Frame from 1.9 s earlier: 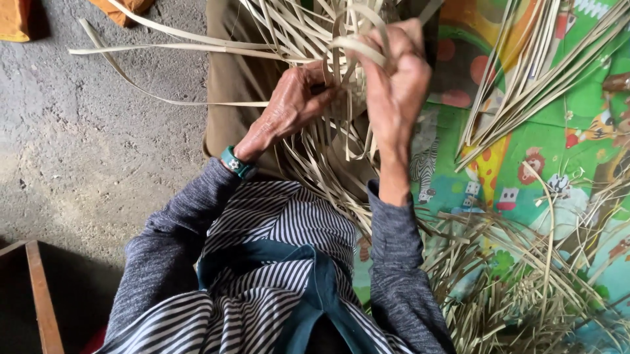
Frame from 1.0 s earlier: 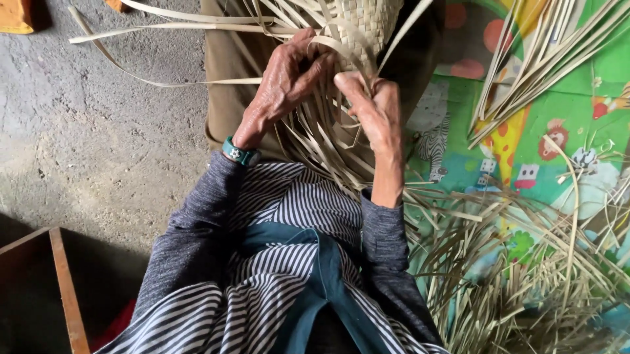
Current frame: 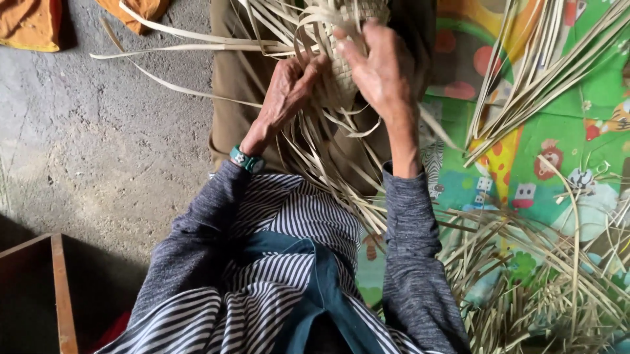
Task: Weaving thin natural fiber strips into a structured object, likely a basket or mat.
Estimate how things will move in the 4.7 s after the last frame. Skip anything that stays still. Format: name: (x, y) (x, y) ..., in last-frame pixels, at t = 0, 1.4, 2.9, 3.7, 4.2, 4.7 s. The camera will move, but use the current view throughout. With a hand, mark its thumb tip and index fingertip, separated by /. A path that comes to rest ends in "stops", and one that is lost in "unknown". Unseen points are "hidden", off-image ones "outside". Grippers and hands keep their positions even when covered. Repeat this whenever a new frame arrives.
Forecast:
partly woven fiber basket with loose strip ends: (340, 49) (349, 48) (352, 54) (348, 48) (343, 41) (331, 40)
left hand: (326, 64)/(324, 83) (334, 63)/(336, 69) unknown
right hand: (336, 46)/(349, 25) (360, 101)/(398, 72) (332, 155)/(344, 120) (359, 75)/(353, 44) (354, 67)/(343, 40) (343, 55)/(332, 25)

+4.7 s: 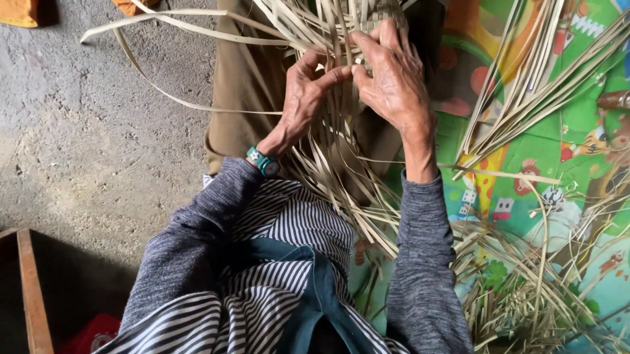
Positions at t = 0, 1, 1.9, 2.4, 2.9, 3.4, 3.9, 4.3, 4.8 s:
partly woven fiber basket with loose strip ends: (349, 51) (351, 56) (355, 56) (362, 56) (362, 56) (356, 53) (358, 56) (358, 57) (373, 68)
left hand: (349, 72)/(342, 57) (351, 69)/(286, 11) (349, 70)/(352, 72) (355, 67)/(354, 72) (360, 69)/(359, 72) (359, 75)/(359, 68) (354, 76)/(362, 69) (354, 79)/(353, 68) (357, 90)/(361, 90)
right hand: (360, 67)/(354, 37) (346, 51)/(349, 33) (394, 33)/outside (438, 54)/(486, 4) (439, 90)/(462, 74) (355, 56)/(364, 51) (357, 87)/(352, 52) (343, 85)/(350, 69) (498, 43)/(486, 53)

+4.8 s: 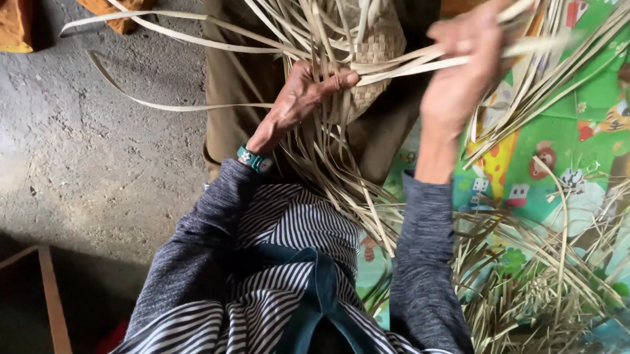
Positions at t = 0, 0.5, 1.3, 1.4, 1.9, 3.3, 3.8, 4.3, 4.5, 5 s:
partly woven fiber basket with loose strip ends: (358, 59) (361, 65) (366, 61) (368, 63) (373, 64) (389, 99) (389, 98) (370, 94) (378, 94) (374, 92)
left hand: (344, 84)/(350, 83) (354, 88)/(357, 94) (364, 76)/(362, 88) (368, 78)/(359, 97) (369, 68)/(371, 100) (390, 125)/(362, 141) (376, 106)/(366, 93) (344, 183)/(329, 171) (362, 159)/(369, 149) (293, 91)/(288, 76)
right hand: (488, 20)/(477, 32) (605, 41)/(625, 16) (351, 108)/(370, 63) (357, 107)/(375, 64) (369, 107)/(392, 76) (389, 124)/(386, 127) (259, 146)/(272, 126) (360, 124)/(379, 103) (359, 131)/(378, 105) (363, 121)/(377, 100)

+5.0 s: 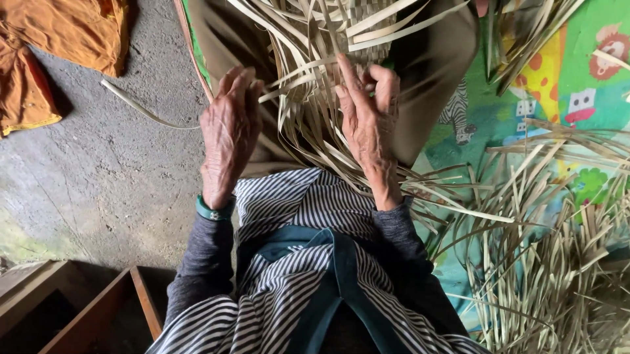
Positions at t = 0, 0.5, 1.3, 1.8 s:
left hand: (257, 83)/(248, 70) (310, 69)/(308, 71) (308, 93)/(310, 93) (318, 93)/(317, 90)
right hand: (337, 86)/(339, 59) (340, 93)/(342, 69) (334, 132)/(336, 126) (321, 84)/(319, 71)

